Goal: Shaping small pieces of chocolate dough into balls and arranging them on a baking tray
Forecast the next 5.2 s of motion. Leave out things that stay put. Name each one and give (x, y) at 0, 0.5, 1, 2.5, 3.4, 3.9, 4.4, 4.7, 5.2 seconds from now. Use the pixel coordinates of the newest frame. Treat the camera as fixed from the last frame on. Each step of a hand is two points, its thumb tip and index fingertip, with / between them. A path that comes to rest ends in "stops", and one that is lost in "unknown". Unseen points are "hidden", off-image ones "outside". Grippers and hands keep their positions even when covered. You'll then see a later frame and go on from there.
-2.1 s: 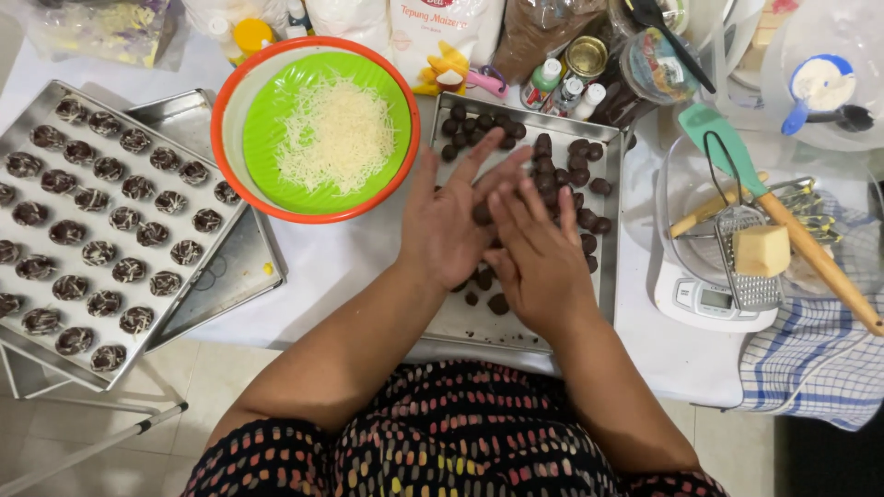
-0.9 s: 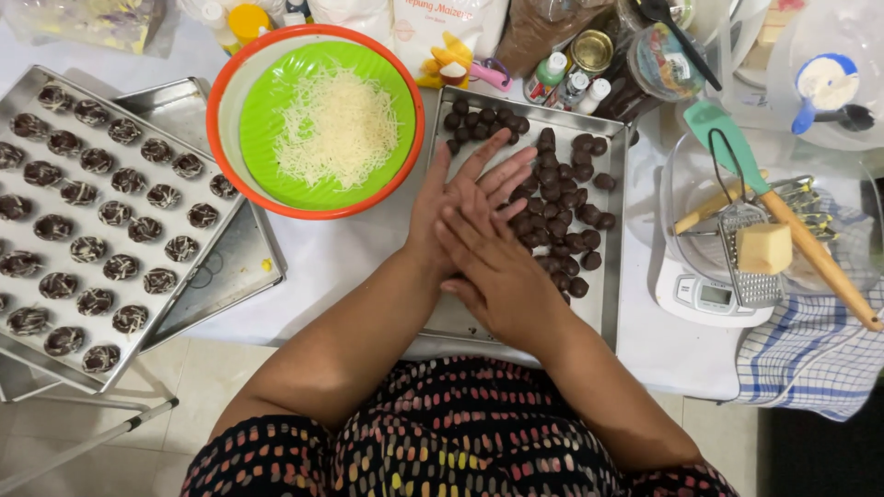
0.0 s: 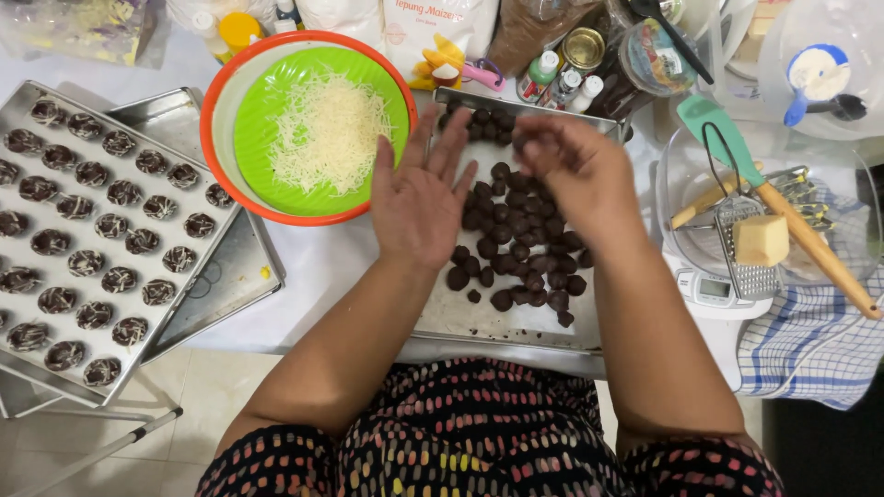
chocolate dough ball: (522, 139) (490, 130) hidden hidden hidden hidden hidden hidden hidden
chocolate dough ball: (500, 171) (500, 171) (501, 172) (497, 236) (480, 233) hidden hidden hidden hidden
left hand: (379, 136)/(432, 104) (380, 136)/(415, 101) (402, 136)/(436, 102) (448, 156)/(526, 131) (445, 147)/(520, 128) (457, 156)/(527, 136) (458, 147)/(535, 130) (429, 134)/(505, 106) (441, 139)/(525, 119)
right hand: (529, 151)/(524, 121) (497, 126)/(488, 107) (501, 163)/(505, 165) (489, 241)/(489, 212) (543, 256)/(569, 254) (479, 252)/(474, 227) (458, 297)/(444, 239) (466, 310)/(445, 250) (477, 263)/(483, 196)

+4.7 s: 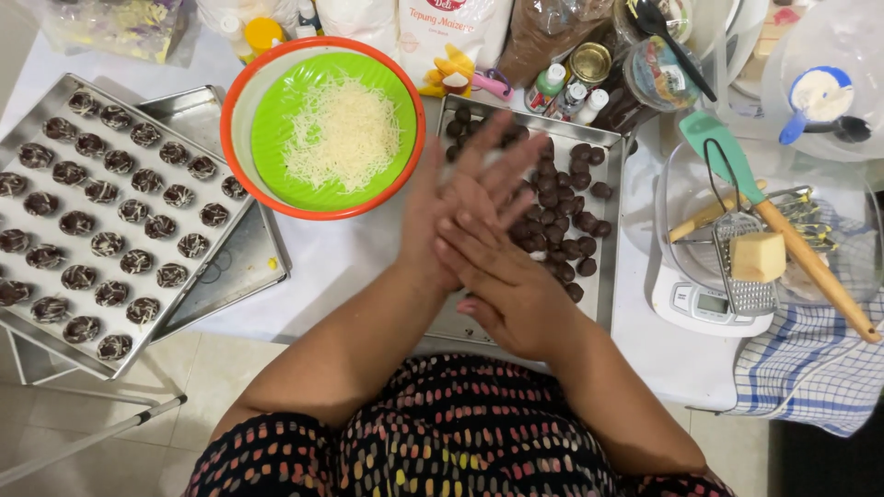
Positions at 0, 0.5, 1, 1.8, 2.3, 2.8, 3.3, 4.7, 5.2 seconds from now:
chocolate dough ball: hidden hidden hidden hidden (468, 208) (468, 207) (469, 205) (449, 206) (460, 216)
left hand: (431, 137)/(506, 114) (441, 142)/(523, 127) (423, 126)/(498, 99) (460, 143)/(540, 132) (407, 125)/(481, 95) (458, 143)/(533, 134) (404, 125)/(479, 96) (404, 123)/(472, 95) (417, 130)/(492, 108)
right hand: (457, 306)/(440, 247) (472, 262)/(480, 198) (470, 294)/(456, 230) (456, 281)/(453, 213) (480, 268)/(476, 207) (455, 292)/(446, 223) (480, 264)/(479, 202) (461, 274)/(453, 216) (504, 214)/(497, 182)

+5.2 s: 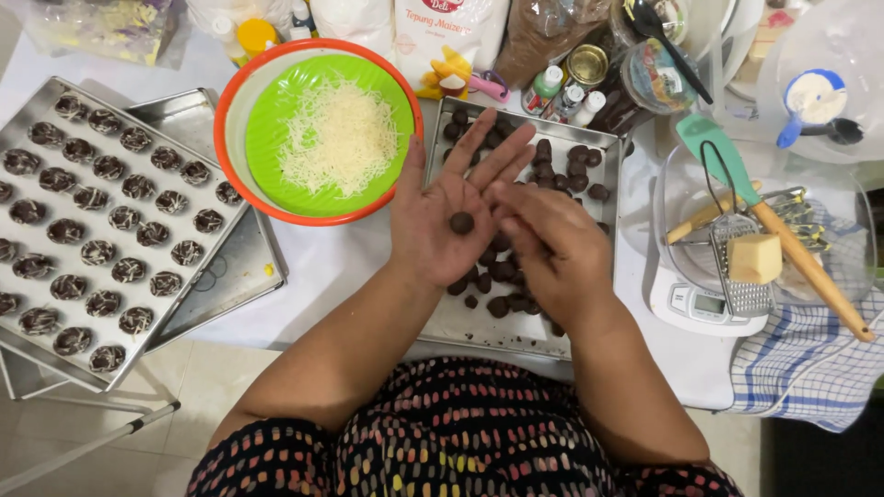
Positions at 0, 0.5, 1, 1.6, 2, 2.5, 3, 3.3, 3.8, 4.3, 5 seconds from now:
chocolate dough ball: (461, 222) (523, 150) hidden hidden hidden hidden hidden hidden hidden hidden hidden
chocolate dough ball: hidden hidden hidden (475, 192) (484, 239) (481, 253) (478, 236) (451, 219) (467, 227) hidden hidden
left hand: (418, 136)/(493, 114) (353, 124)/(409, 89) (353, 118)/(411, 82) (350, 118)/(399, 83) (476, 156)/(530, 137) (476, 162)/(549, 150) (488, 169)/(526, 143) (438, 144)/(485, 119) (457, 151)/(508, 128) (461, 161)/(541, 149) (452, 146)/(535, 133)
right hand: (507, 221)/(500, 189) (528, 150)/(517, 134) (482, 168)/(468, 156) (476, 207)/(463, 178) (476, 250)/(478, 216) (497, 259)/(493, 245) (538, 242)/(546, 233) (492, 321)/(478, 312) (522, 258)/(516, 244) (484, 239)/(483, 207) (470, 287)/(464, 220)

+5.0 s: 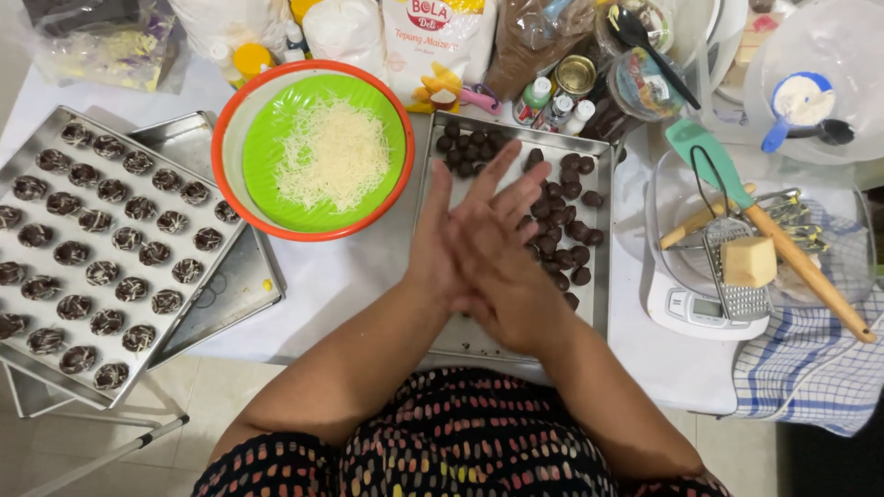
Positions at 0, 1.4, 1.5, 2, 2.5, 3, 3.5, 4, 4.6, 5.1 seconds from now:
chocolate dough ball: hidden hidden (476, 221) (469, 215) (461, 209) (467, 205) (473, 201) (469, 202) (464, 204) hidden
left hand: (436, 161)/(519, 145) (452, 156)/(527, 142) (414, 147)/(489, 120) (427, 147)/(498, 125) (387, 134)/(462, 101) (425, 147)/(489, 124) (408, 138)/(484, 111) (413, 137)/(479, 107) (379, 127)/(458, 88) (435, 149)/(512, 131)
right hand: (459, 299)/(450, 233) (475, 287)/(472, 221) (489, 271)/(491, 213) (444, 317)/(431, 253) (473, 256)/(473, 196) (444, 315)/(423, 251) (473, 253)/(480, 186) (454, 310)/(438, 247) (480, 270)/(475, 208) (444, 291)/(438, 224)

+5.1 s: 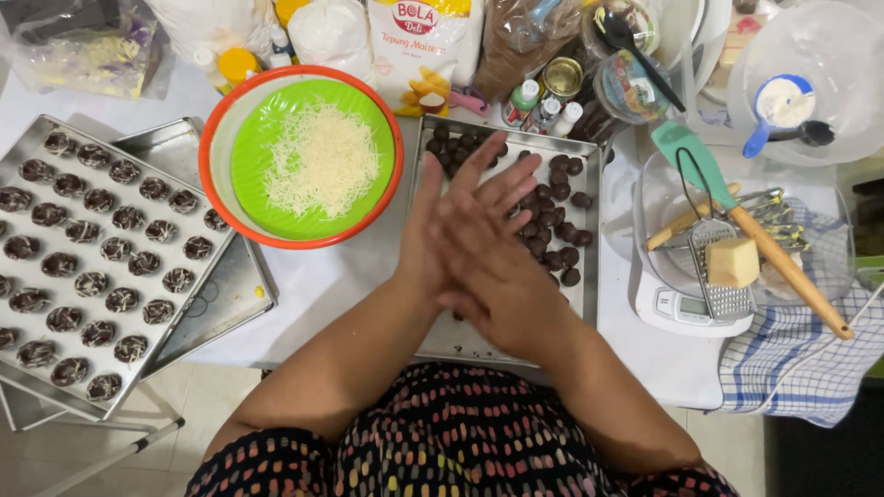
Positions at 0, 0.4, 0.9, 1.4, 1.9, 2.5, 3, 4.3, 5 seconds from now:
chocolate dough ball: hidden hidden hidden hidden hidden (460, 200) (458, 237) stops
left hand: (426, 155)/(503, 135) (412, 145)/(486, 117) (408, 145)/(483, 117) (310, 125)/(375, 82) (323, 127)/(385, 84) (347, 127)/(400, 89) (438, 149)/(494, 128) (445, 160)/(516, 149) (437, 156)/(523, 150)
right hand: (436, 297)/(429, 231) (454, 272)/(456, 204) (452, 247)/(440, 216) (490, 194)/(484, 176) (481, 167)/(467, 148) (463, 197)/(450, 182) (454, 250)/(451, 216) (479, 250)/(474, 233) (484, 246)/(459, 217)

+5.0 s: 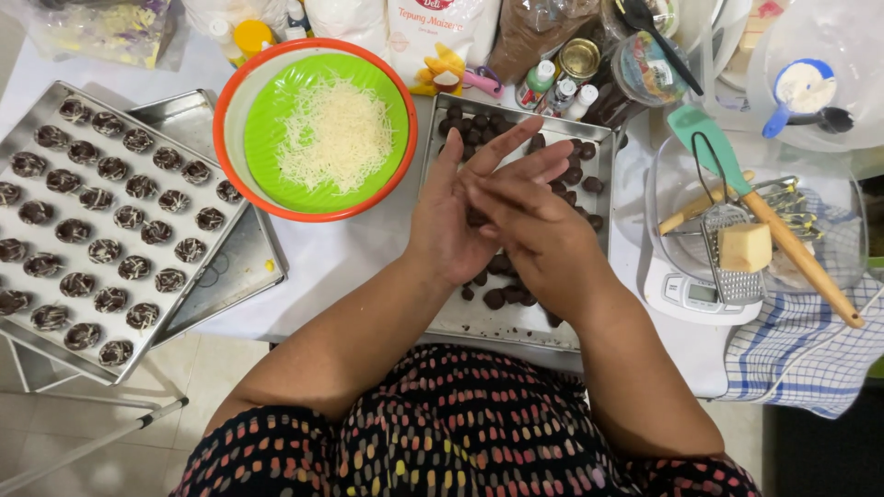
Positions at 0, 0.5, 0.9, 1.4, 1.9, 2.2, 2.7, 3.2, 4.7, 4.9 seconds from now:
chocolate dough ball: (477, 217) (475, 207) (476, 204) (478, 200) (479, 195) (471, 197) (456, 199) hidden (471, 193) hidden
left hand: (454, 130)/(540, 126) (422, 125)/(505, 99) (401, 112)/(475, 80) (446, 130)/(524, 116) (418, 117)/(499, 92) (438, 124)/(524, 110) (398, 112)/(473, 77) (459, 136)/(529, 125) (389, 118)/(472, 81) (432, 134)/(517, 115)
right hand: (498, 225)/(474, 194) (481, 232)/(477, 179) (478, 255)/(477, 199) (455, 282)/(442, 228) (482, 240)/(487, 178) (462, 252)/(469, 185) (469, 273)/(464, 213) (448, 274)/(444, 213) (486, 246)/(487, 187) (446, 279)/(445, 216)

